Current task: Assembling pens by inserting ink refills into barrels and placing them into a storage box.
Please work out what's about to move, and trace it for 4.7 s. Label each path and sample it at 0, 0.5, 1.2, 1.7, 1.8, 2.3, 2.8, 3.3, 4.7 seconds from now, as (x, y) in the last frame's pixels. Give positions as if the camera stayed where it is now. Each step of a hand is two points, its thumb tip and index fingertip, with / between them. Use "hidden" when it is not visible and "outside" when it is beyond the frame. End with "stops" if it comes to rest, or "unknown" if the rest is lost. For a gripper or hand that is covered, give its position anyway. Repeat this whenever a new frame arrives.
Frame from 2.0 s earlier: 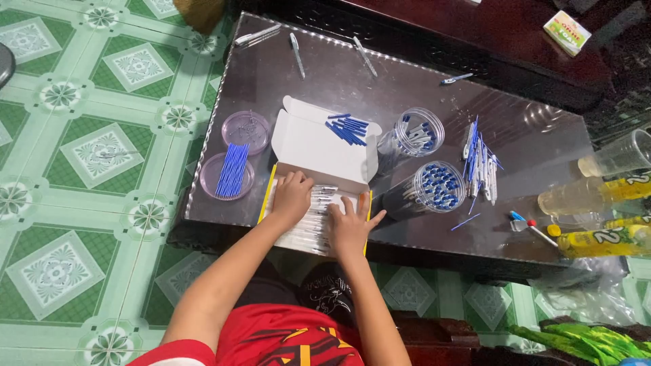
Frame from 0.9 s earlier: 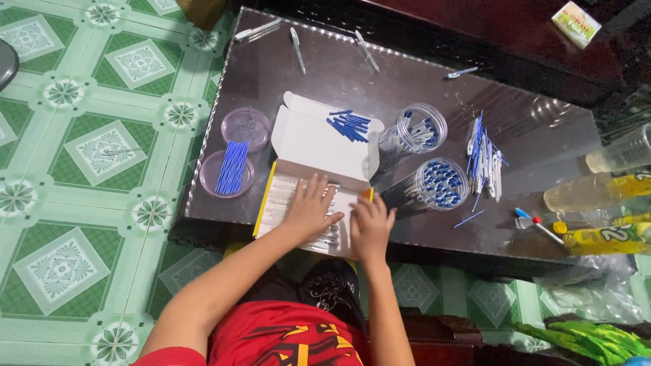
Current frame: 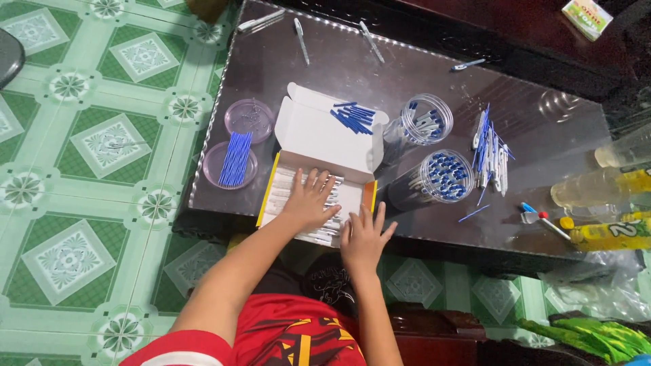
left hand: (341, 210)/(333, 181) (337, 212)/(330, 179) (337, 203)/(333, 182) (312, 218)/(311, 216) (312, 217)/(311, 216) (311, 214)/(310, 214) (314, 218)/(311, 214) (315, 203)/(313, 200) (320, 184)/(323, 181)
right hand: (348, 224)/(349, 216) (335, 210)/(342, 202) (343, 216)/(349, 203) (330, 227)/(329, 220) (330, 226)/(331, 221) (330, 223)/(330, 217) (332, 223)/(330, 218) (468, 172)/(479, 158) (500, 162)/(504, 168)

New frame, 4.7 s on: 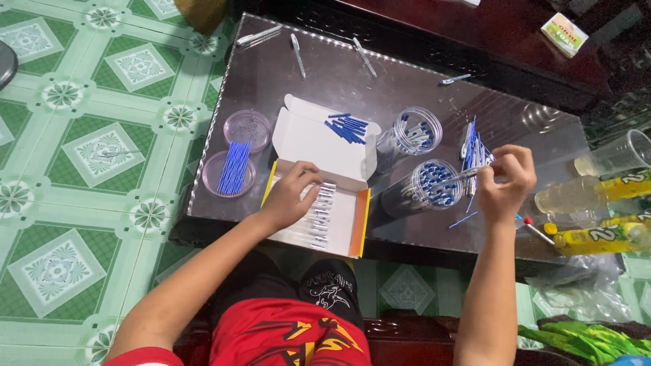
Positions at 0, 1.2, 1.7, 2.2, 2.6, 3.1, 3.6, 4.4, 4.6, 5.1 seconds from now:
white and clear pen barrel: (464, 175) (329, 284) (321, 291) (309, 311) (322, 283) (317, 260) (300, 265) (276, 227) (281, 229) (176, 221)
short dark blue pen sleeve: hidden hidden hidden (338, 306) (339, 287) (340, 265) (342, 244) hidden hidden hidden
left hand: (317, 189)/(320, 186) (318, 294)/(329, 279) (319, 292)/(309, 304) (309, 308)/(337, 307) (316, 278)/(331, 281) (316, 254)/(335, 252) (298, 262)/(323, 259) (286, 210)/(301, 198) (290, 216)/(304, 204) (175, 215)/(194, 199)
right hand: (486, 169)/(489, 174) (341, 280)/(345, 283) (334, 283)/(341, 297) (351, 310)/(352, 305) (342, 264)/(361, 279) (332, 233)/(352, 248) (354, 244)/(365, 240) (318, 175)/(321, 177) (302, 201)/(301, 206) (257, 122)/(260, 128)

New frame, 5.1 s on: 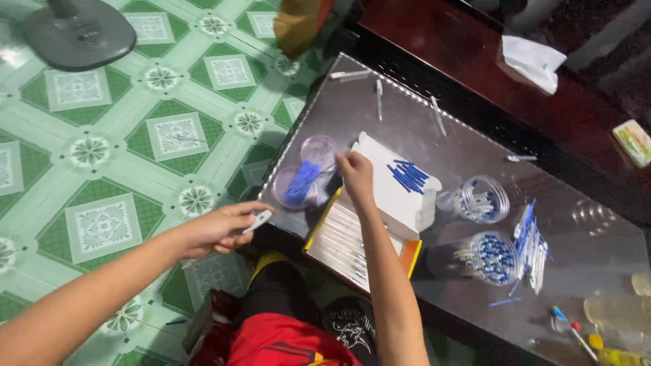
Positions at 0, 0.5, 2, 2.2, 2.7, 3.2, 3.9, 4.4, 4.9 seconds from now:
white and clear pen barrel: (251, 225) (211, 237) (255, 230) (243, 229) (267, 227) (358, 214) hidden hidden hidden
left hand: (253, 220)/(270, 209) (216, 226)/(232, 213) (285, 241)/(302, 229) (261, 236)/(274, 227) (266, 230)/(268, 227) (380, 233)/(383, 234) (351, 267)/(358, 265) (352, 272)/(355, 273) (352, 272)/(351, 271)
right hand: (337, 155)/(338, 160) (301, 160)/(309, 162) (347, 222)/(344, 216) (336, 154)/(336, 149) (357, 146)/(358, 141) (429, 270)/(428, 266) (498, 271)/(501, 270) (495, 262)/(495, 262) (502, 260)/(501, 256)

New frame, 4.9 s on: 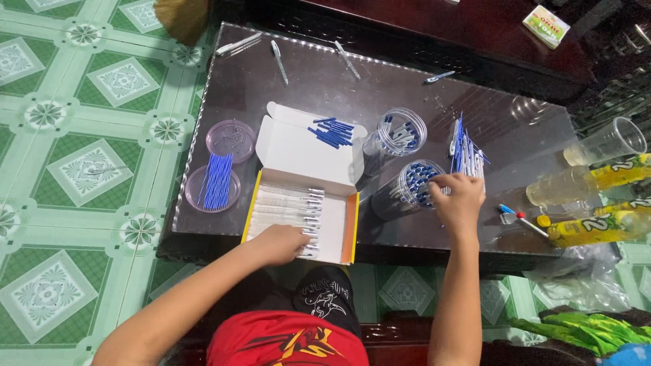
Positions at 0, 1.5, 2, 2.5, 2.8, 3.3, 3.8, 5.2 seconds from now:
white and clear pen barrel: (446, 190) (288, 245) (289, 239) (271, 219) (256, 211) (256, 216) (279, 236) (165, 268)
short dark blue pen sleeve: hidden (344, 238) (326, 221) (316, 194) (328, 153) (328, 145) (328, 145) hidden
thin blue ink refill: hidden (318, 240) (300, 222) (284, 205) (274, 196) (277, 200) (300, 226) (214, 168)
left hand: (301, 249)/(301, 248) (277, 254)/(270, 252) (293, 248)/(310, 221) (276, 224)/(295, 201) (258, 219)/(273, 197) (260, 222)/(273, 202) (274, 245)/(296, 227) (165, 274)/(183, 251)
right hand: (431, 186)/(430, 182) (369, 229)/(366, 255) (345, 208)/(334, 214) (332, 179)/(323, 184) (341, 155)/(338, 150) (335, 159)/(340, 152) (293, 230)/(295, 235) (211, 165)/(222, 164)

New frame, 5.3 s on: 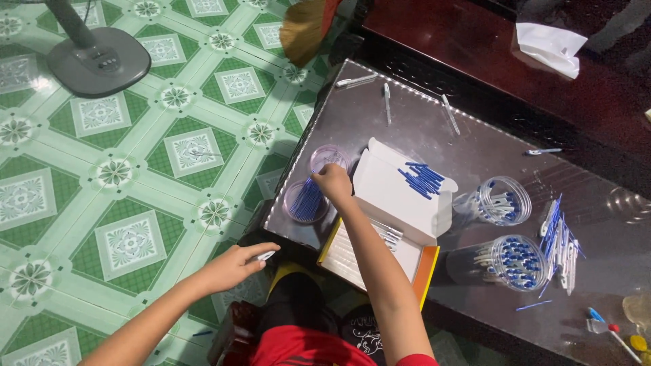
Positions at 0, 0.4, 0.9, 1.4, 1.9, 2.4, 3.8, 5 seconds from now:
white and clear pen barrel: (261, 256) (278, 255) (326, 282) (302, 268) (275, 253) (346, 238) hidden hidden
left hand: (260, 263)/(276, 248) (275, 260)/(293, 244) (314, 287)/(321, 277) (328, 285)/(338, 282) (267, 255)/(276, 244) (345, 244)/(348, 235) (372, 236)/(375, 231) (370, 292)/(370, 275)
right hand: (310, 177)/(318, 178) (319, 213)/(321, 212) (323, 287)/(320, 278) (343, 284)/(339, 281) (339, 164)/(336, 154) (402, 192)/(392, 166) (534, 259)/(539, 258) (413, 277)/(414, 308)

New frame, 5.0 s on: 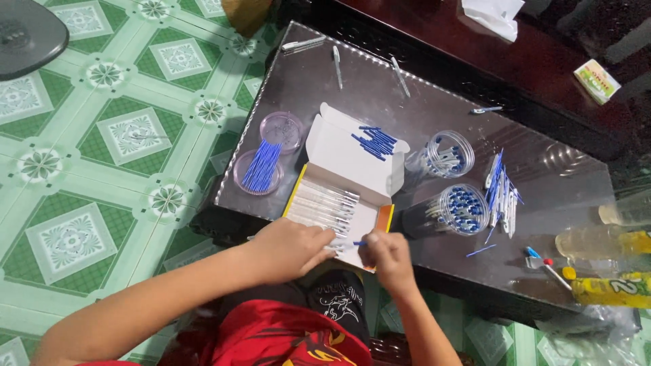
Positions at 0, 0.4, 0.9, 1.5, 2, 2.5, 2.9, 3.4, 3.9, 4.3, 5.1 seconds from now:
white and clear pen barrel: (334, 245) (310, 217) (304, 213) (298, 210) (193, 221) (197, 232) (272, 224) (313, 206) (289, 137) (293, 113) (321, 180)
short dark blue pen sleeve: (360, 244) (377, 198) (375, 157) (353, 160) hidden hidden hidden hidden hidden hidden hidden
thin blue ink refill: hidden (341, 208) (334, 203) (327, 198) (269, 154) (256, 153) hidden hidden hidden hidden hidden
left hand: (329, 254)/(328, 239) (311, 222)/(306, 230) (303, 219)/(322, 203) (299, 213)/(318, 198) (193, 228)/(205, 206) (198, 238)/(210, 216) (258, 221)/(276, 214) (297, 217)/(303, 217) (287, 150)/(287, 138) (296, 111)/(297, 100) (329, 178)/(341, 155)
right hand: (368, 234)/(371, 264) (400, 185)/(391, 201) (398, 147)/(384, 156) (351, 185)/(345, 179) (272, 146)/(277, 131) (252, 155)/(263, 129) (278, 203)/(266, 200) (317, 214)/(310, 212) (318, 227)/(315, 217) (340, 222)/(336, 216) (338, 239)/(334, 233)

